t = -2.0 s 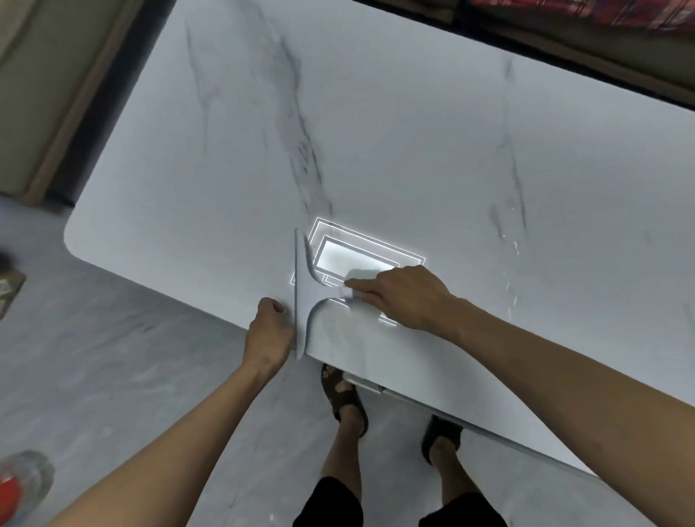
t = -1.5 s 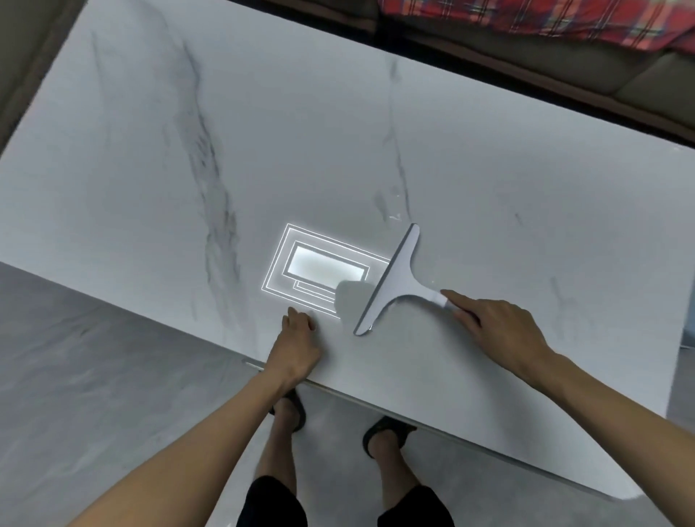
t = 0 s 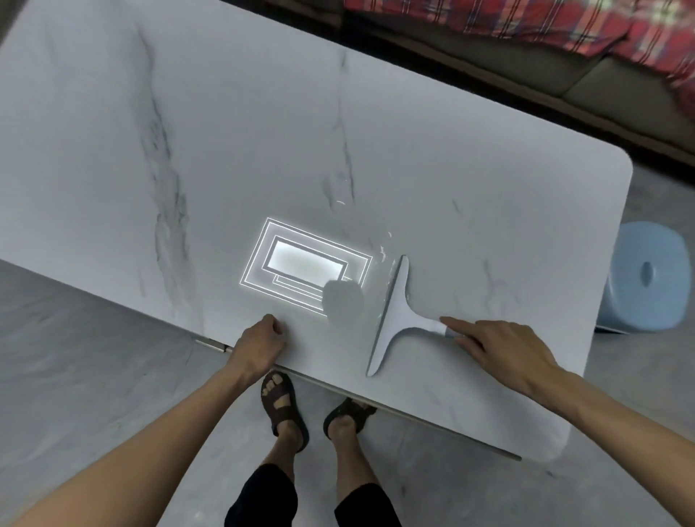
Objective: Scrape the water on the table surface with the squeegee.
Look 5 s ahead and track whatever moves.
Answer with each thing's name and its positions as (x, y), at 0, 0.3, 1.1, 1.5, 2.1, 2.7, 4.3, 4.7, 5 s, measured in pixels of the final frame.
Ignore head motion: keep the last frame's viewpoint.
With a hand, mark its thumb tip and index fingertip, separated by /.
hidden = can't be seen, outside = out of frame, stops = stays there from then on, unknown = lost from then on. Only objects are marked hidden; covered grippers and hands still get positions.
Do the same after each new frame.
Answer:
white squeegee: (404, 318) (410, 213) (357, 61) (409, 110) (386, 104) (418, 215) (476, 159) (550, 102) (513, 167)
left hand: (279, 336)/(280, 335) (285, 276)/(282, 285) (297, 197)/(300, 197) (302, 192)/(302, 184) (296, 200)/(298, 194) (325, 272)/(331, 259) (390, 227)/(374, 224) (395, 230)/(376, 217) (397, 230)/(377, 218)
right hand: (456, 332)/(440, 315) (443, 253)/(432, 233) (391, 105)/(386, 82) (446, 134)/(442, 111) (411, 153)/(408, 124) (469, 250)/(449, 220) (496, 208)/(497, 180) (554, 139)/(551, 131) (518, 212)/(526, 184)

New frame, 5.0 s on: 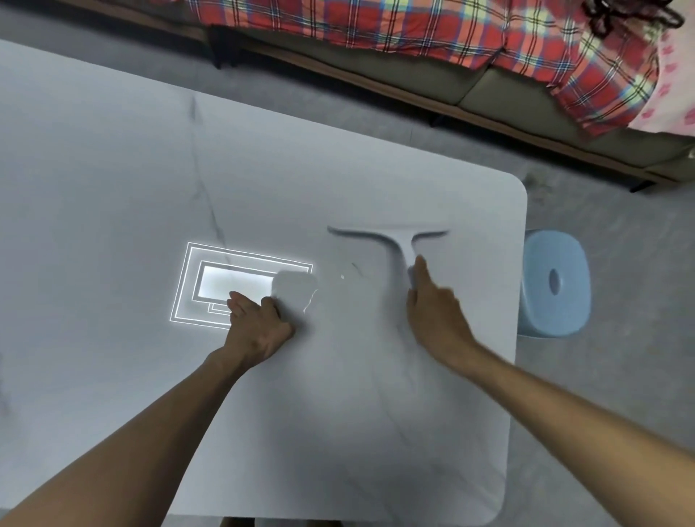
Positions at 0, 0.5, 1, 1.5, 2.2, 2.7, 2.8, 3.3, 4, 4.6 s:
white squeegee: (401, 237) (495, 186) (357, 266) (373, 345) (276, 502) (183, 460) (229, 423) (396, 450) (321, 515) outside
left hand: (289, 317)/(267, 299) (280, 320)/(269, 321) (271, 355)/(260, 350) (242, 443)/(245, 422) (163, 520)/(154, 507) (161, 512)/(152, 470) (182, 505)/(176, 463) (240, 511)/(235, 466) outside/(225, 496) outside/(171, 507)
right hand: (413, 291)/(419, 254) (493, 221)/(498, 203) (374, 328)/(375, 284) (421, 407)/(408, 361) outside/(324, 493) (254, 453)/(232, 432) (291, 437)/(273, 413) (450, 486)/(431, 449) outside/(361, 500) outside

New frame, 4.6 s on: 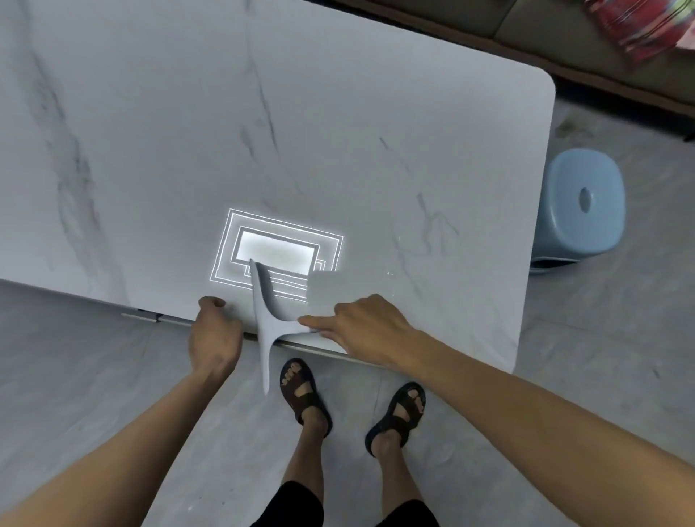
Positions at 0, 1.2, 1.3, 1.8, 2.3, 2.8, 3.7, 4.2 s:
white squeegee: (273, 327) (531, 78) (531, 79) (558, 64) (466, 110) (543, 89) (487, 230) (324, 310)
left hand: (226, 324)/(219, 305) (384, 238)/(379, 223) (388, 234)/(379, 219) (394, 221)/(377, 210) (394, 228)/(376, 215) (386, 237)/(384, 217) (335, 329)/(334, 301) (300, 335)/(287, 313)
right hand: (321, 328)/(301, 314) (540, 95)/(527, 95) (534, 118)/(529, 101) (559, 94)/(557, 77) (492, 167)/(485, 130) (552, 112)/(539, 104) (491, 275)/(496, 237) (376, 307)/(358, 293)

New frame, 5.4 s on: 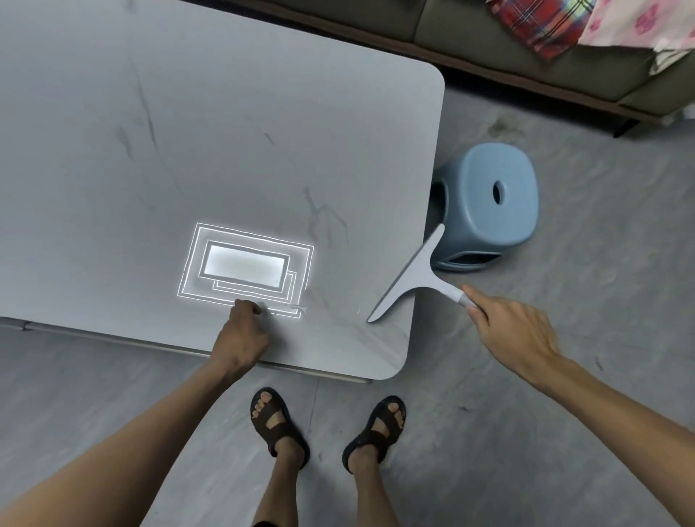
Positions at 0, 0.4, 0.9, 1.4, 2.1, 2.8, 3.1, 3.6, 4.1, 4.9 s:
white squeegee: (419, 275) (246, 328) (323, 329) (440, 328) (234, 315) (444, 246) (360, 262) (188, 294) (373, 291) (204, 331)
left hand: (262, 337)/(256, 313) (196, 347)/(194, 325) (249, 360)/(249, 334) (305, 357)/(310, 328) (212, 343)/(207, 328) (308, 348)/(312, 322) (248, 341)/(246, 317) (166, 355)/(157, 338) (244, 355)/(241, 331) (180, 339)/(169, 329)
right hand: (469, 303)/(462, 282) (301, 333)/(285, 308) (385, 342)/(369, 319) (505, 357)/(490, 334) (287, 302)/(281, 295) (483, 280)/(478, 277) unknown

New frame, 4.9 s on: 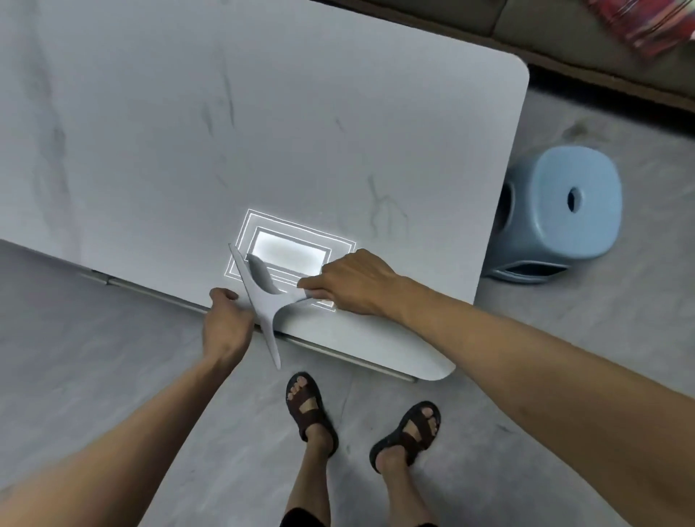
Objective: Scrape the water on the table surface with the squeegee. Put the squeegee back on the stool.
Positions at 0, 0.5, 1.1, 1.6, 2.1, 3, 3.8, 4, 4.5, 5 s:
white squeegee: (267, 304) (328, 224) (528, 310) (438, 342) (427, 346) (505, 298) (619, 260) (633, 206) (595, 174) outside
left hand: (242, 310)/(233, 299) (278, 301)/(278, 291) (363, 335)/(361, 322) (363, 368)/(360, 355) (351, 382)/(347, 368) (373, 363)/(372, 354) (620, 330)/(592, 333) (652, 279)/(638, 282) (594, 264)/(584, 263) outside
right hand: (311, 284)/(319, 290) (375, 224)/(374, 231) (586, 347)/(575, 342) (506, 357)/(494, 347) (487, 352)/(476, 340) (570, 336)/(560, 325) (619, 294)/(615, 298) (619, 240)/(623, 242) (582, 213)/(577, 215) outside

